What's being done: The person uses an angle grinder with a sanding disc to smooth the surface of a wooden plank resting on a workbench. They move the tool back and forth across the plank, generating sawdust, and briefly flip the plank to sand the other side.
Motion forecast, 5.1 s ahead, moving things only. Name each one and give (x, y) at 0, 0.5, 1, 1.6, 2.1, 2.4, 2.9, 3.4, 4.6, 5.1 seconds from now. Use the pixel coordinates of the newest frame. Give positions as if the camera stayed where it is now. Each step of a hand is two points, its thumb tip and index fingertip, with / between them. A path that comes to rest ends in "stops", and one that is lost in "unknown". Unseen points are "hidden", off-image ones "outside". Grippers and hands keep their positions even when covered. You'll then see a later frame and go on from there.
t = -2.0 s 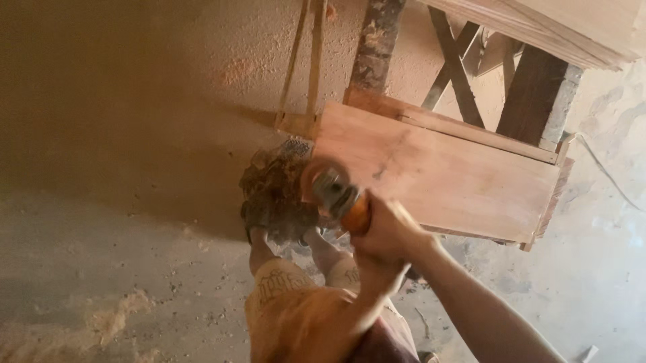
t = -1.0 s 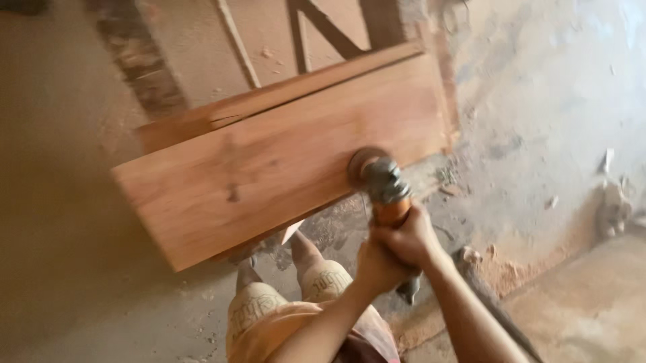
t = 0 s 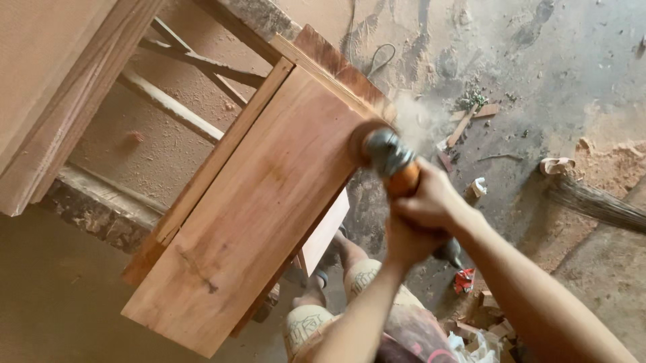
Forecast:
orange and black angle grinder: (401, 179) (380, 173) (309, 239) (218, 359) outside outside outside outside outside outside
knotted wooden plank: (247, 207) (247, 207) (247, 207) (247, 207) (247, 207) (247, 207) (154, 245) (68, 254) (85, 226) (116, 174)
left hand: (449, 229)/(430, 207) (437, 218)/(412, 196) (361, 282)/(335, 245) outside/(261, 340) outside (112, 317)/(78, 321) (67, 319)/(52, 315) outside outside (15, 341)/outside
right hand: (393, 199)/(396, 165) (381, 199)/(383, 167) (298, 262)/(309, 224) outside/(209, 356) outside outside/(302, 349) outside/(359, 350) outside outside outside

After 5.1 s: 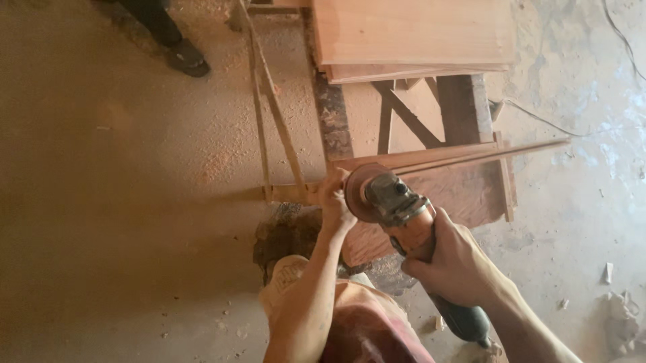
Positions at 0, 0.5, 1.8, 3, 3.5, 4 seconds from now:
orange and black angle grinder: (414, 237) (466, 243) (610, 205) (430, 237) (533, 225) (639, 220)
knotted wooden plank: (449, 164) (463, 166) (497, 184) (467, 167) (462, 179) (515, 181)
left hand: (364, 183)/(359, 180) (376, 190)/(362, 185) (383, 209)/(368, 213) (381, 197)/(368, 195) (371, 204)/(361, 202) (379, 206)/(370, 197)
right hand: (406, 263)/(422, 214) (450, 265)/(467, 214) (596, 210)/(606, 207) (421, 262)/(437, 219) (520, 243)/(535, 217) (621, 214)/(625, 214)

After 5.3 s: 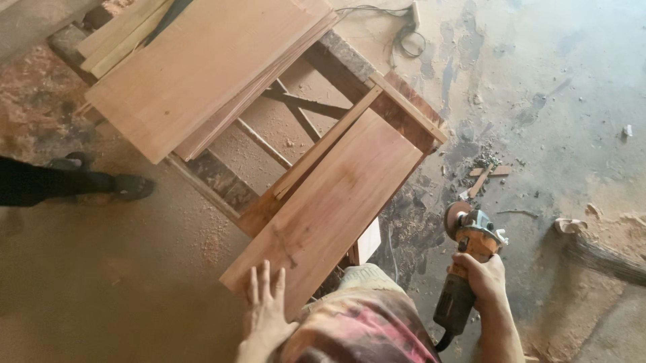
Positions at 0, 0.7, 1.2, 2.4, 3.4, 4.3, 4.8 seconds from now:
orange and black angle grinder: (471, 254) (466, 249) (464, 247) (273, 300) (419, 111) (461, 39) (394, 115)
knotted wooden plank: (323, 210) (344, 176) (319, 167) (293, 181) (309, 176) (319, 162) (312, 154)
left hand: (296, 319)/(279, 266) (262, 271)/(280, 240) (240, 256)/(229, 243) (252, 245)/(249, 256) (266, 245)/(252, 255) (270, 239)/(255, 251) (269, 239)/(254, 249)
right hand: (457, 257)/(463, 252) (453, 246)/(459, 243) (449, 249)/(457, 236) (278, 333)/(273, 277) (407, 133)/(426, 97) (440, 53)/(446, 41) (385, 137)/(399, 90)

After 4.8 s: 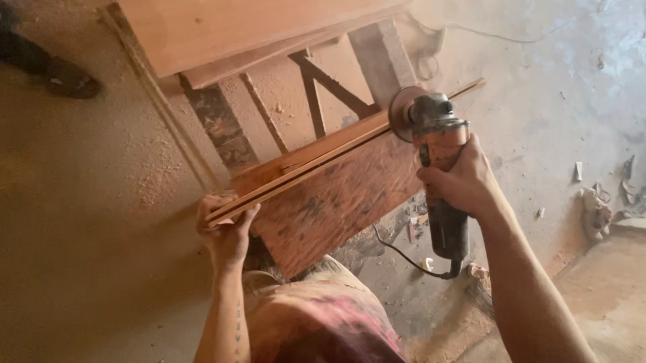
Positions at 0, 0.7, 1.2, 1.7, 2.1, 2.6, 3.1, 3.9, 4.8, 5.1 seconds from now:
orange and black angle grinder: (440, 161) (288, 221) (351, 218) (520, 151) (463, 253) (415, 320) (419, 312) (418, 294) (420, 269) (380, 225)
knotted wooden plank: (345, 149) (362, 136) (336, 161) (320, 177) (344, 145) (301, 173) (313, 190) (310, 182) (324, 178) (328, 176)
left hand: (255, 206)/(233, 208) (249, 192)/(231, 199) (235, 213)/(216, 214) (242, 216)/(219, 219) (318, 172)/(304, 133) (289, 144)/(261, 147) (305, 146)/(284, 151) (224, 210)/(208, 229) (232, 216)/(201, 220) (235, 206)/(208, 212)
right hand: (423, 176)/(454, 143) (275, 251)/(298, 198) (348, 250)/(364, 202) (502, 152)/(508, 144) (452, 248)/(455, 245) (415, 307)/(413, 310) (412, 300)/(413, 302) (411, 284)/(412, 286) (409, 266)/(415, 259) (373, 239)/(390, 219)

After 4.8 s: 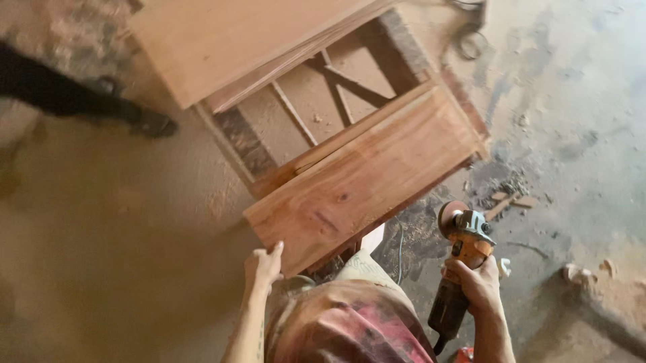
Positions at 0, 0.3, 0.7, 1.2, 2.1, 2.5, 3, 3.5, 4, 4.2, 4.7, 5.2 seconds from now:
orange and black angle grinder: (464, 262) (405, 225) (343, 217) (414, 150) (432, 150) (462, 143) (444, 178) (440, 202) (484, 192) (457, 209) (479, 190) (437, 197)
knotted wooden plank: (361, 179) (358, 180) (364, 193) stops
left hand: (278, 242)/(259, 248) (272, 236)/(256, 244) (319, 237)/(289, 221) (344, 203)/(317, 186) (350, 196)/(323, 177) (350, 196)/(323, 177) (348, 199)/(320, 178) (349, 202)/(325, 178) (347, 208)/(323, 183) stops
right hand: (449, 261)/(459, 251) (398, 242)/(416, 217) (344, 233)/(353, 201) (405, 165)/(423, 136) (428, 165)/(443, 154) (455, 156)/(475, 140) (440, 193)/(452, 180) (440, 217)/(452, 202) (473, 199)/(492, 189) (455, 227)/(469, 210) (473, 201)/(489, 188) (439, 212)/(446, 192)

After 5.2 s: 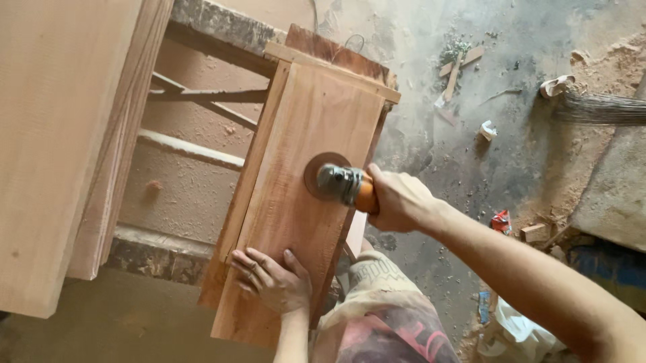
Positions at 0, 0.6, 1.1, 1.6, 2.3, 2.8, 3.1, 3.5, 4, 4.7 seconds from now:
orange and black angle grinder: (363, 192) (357, 173) (365, 102) (320, 234) (335, 198) (366, 75) (337, 127) (285, 293) (307, 226) (341, 87)
left hand: (286, 249)/(244, 248) (285, 248)/(246, 246) (283, 249)/(244, 248) (381, 267)/(346, 250) (411, 195)/(382, 183) (440, 92)/(406, 84) (406, 149)/(363, 138) (341, 299)/(306, 281) (379, 239)/(328, 219) (419, 132)/(356, 112)
right hand: (374, 209)/(371, 178) (364, 195)/(366, 163) (364, 126)/(375, 76) (322, 258)/(326, 215) (331, 236)/(322, 195) (368, 108)/(360, 55) (335, 157)/(329, 107) (299, 314)/(280, 278) (315, 256)/(295, 219) (333, 126)/(339, 109)

